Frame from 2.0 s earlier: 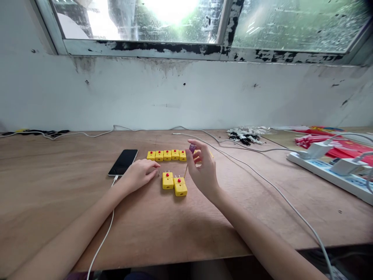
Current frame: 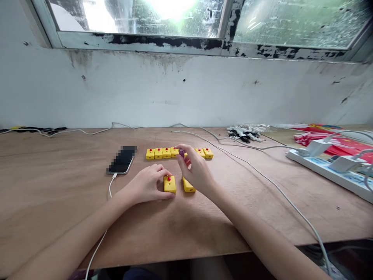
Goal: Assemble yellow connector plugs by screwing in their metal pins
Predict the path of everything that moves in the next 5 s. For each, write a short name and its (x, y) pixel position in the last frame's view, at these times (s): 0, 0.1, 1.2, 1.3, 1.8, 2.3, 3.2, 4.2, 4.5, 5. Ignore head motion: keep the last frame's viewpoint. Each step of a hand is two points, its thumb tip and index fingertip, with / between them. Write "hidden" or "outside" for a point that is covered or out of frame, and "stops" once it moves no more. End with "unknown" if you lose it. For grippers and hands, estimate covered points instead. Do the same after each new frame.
purple-handled screwdriver: (182, 156) (185, 155) (196, 172) (186, 165) (186, 165) (191, 167) (198, 170) (189, 152) (200, 145) (194, 149)
yellow connector plug: (188, 184) (195, 183) (213, 176) stops
yellow plug cover: hidden hidden hidden hidden (175, 180) (177, 162) (158, 162) (161, 159) (171, 161) (179, 167)
left hand: (174, 195)/(173, 179) (175, 195)/(174, 178) (177, 197)/(174, 180) (175, 197)/(172, 180) (174, 196)/(169, 181) (166, 174)/(164, 163) (150, 166)/(151, 160) (159, 167)/(159, 168) (175, 159)/(171, 157) (175, 168)/(174, 165)
right hand: (178, 155)/(175, 150) (183, 154)/(179, 150) (199, 176)/(193, 178) (189, 181)/(184, 173) (174, 191)/(171, 177) (176, 169)/(176, 155) (200, 175)/(200, 173) (192, 158)/(191, 158) (199, 151)/(198, 151) (194, 150)/(196, 151)

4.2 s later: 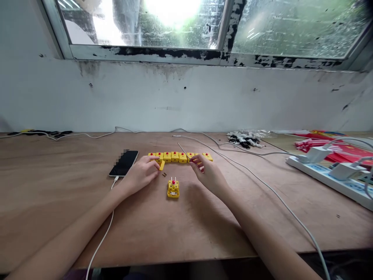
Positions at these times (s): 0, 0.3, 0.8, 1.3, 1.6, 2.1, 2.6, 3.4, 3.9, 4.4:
purple-handled screwdriver: (188, 157) (199, 151) (193, 154) (180, 156) (178, 161) (176, 163) stops
yellow plug cover: (161, 164) (171, 165) (178, 171) (174, 171) stops
left hand: (159, 171)/(159, 172) (175, 163)/(171, 162) (175, 173)/(174, 170) (176, 195)/(173, 184) stops
right hand: (192, 163)/(190, 163) (198, 156)/(197, 156) (193, 155)/(195, 157) (177, 150)/(178, 156) (175, 155)/(175, 150) (173, 159)/(172, 147) (171, 161)/(173, 148) (170, 155)/(170, 150) (171, 156)/(171, 149) (173, 156)/(173, 146)

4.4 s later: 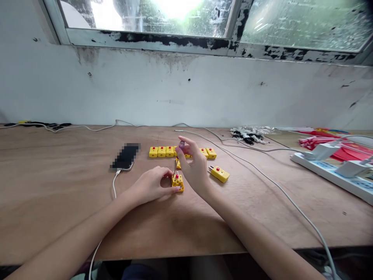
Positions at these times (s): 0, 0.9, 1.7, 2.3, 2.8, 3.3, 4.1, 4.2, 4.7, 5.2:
left hand: (182, 189)/(175, 180) (181, 189)/(175, 180) (181, 189)/(175, 180) (182, 189)/(175, 180) (181, 189)/(175, 180) (181, 189)/(176, 180) (181, 189)/(176, 178) (181, 189)/(176, 179) (177, 181)/(175, 179) (175, 179)/(175, 179)

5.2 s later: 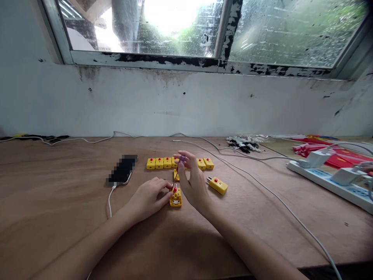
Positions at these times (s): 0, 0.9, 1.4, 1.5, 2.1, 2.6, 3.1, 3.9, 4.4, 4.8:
left hand: (172, 193)/(172, 193) (172, 194)/(172, 193) (173, 196)/(173, 192) (173, 196)/(172, 192) (170, 190)/(170, 191) (170, 189)/(170, 191) (162, 182)/(163, 183) (162, 190)/(165, 190) (166, 193)/(166, 194) (172, 202)/(168, 187)

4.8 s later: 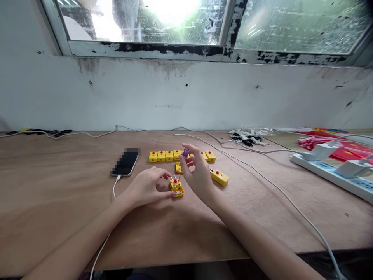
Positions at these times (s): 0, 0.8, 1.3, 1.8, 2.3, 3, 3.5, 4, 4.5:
yellow connector plug: (177, 187) (177, 187) (177, 188) (180, 195) (176, 196) stops
left hand: (175, 192)/(171, 179) (180, 194)/(176, 182) (171, 179)/(170, 173) (180, 207)/(179, 177) (177, 206)/(174, 192) (178, 206)/(174, 191) (178, 206)/(174, 191) (175, 206)/(172, 191) (173, 204)/(178, 190)
right hand: (182, 157)/(182, 146) (184, 154)/(181, 147) (180, 158)/(179, 148) (183, 158)/(182, 152) (178, 157)/(178, 152) (184, 152)/(182, 147) (185, 151)/(182, 147) (188, 152)/(184, 146) (183, 153)/(181, 149)

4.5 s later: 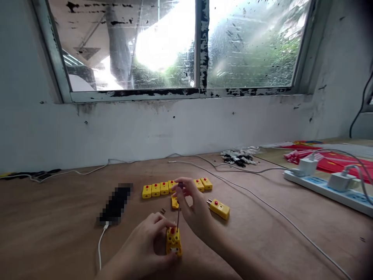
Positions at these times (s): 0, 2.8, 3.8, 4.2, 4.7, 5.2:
left hand: (172, 258)/(176, 235) (153, 221)/(154, 214) (182, 251)/(179, 236) stops
right hand: (175, 189)/(173, 184) (169, 201)/(172, 189) (180, 190)/(178, 182) (182, 190)/(178, 180) (179, 190)/(178, 181) (177, 190)/(177, 182)

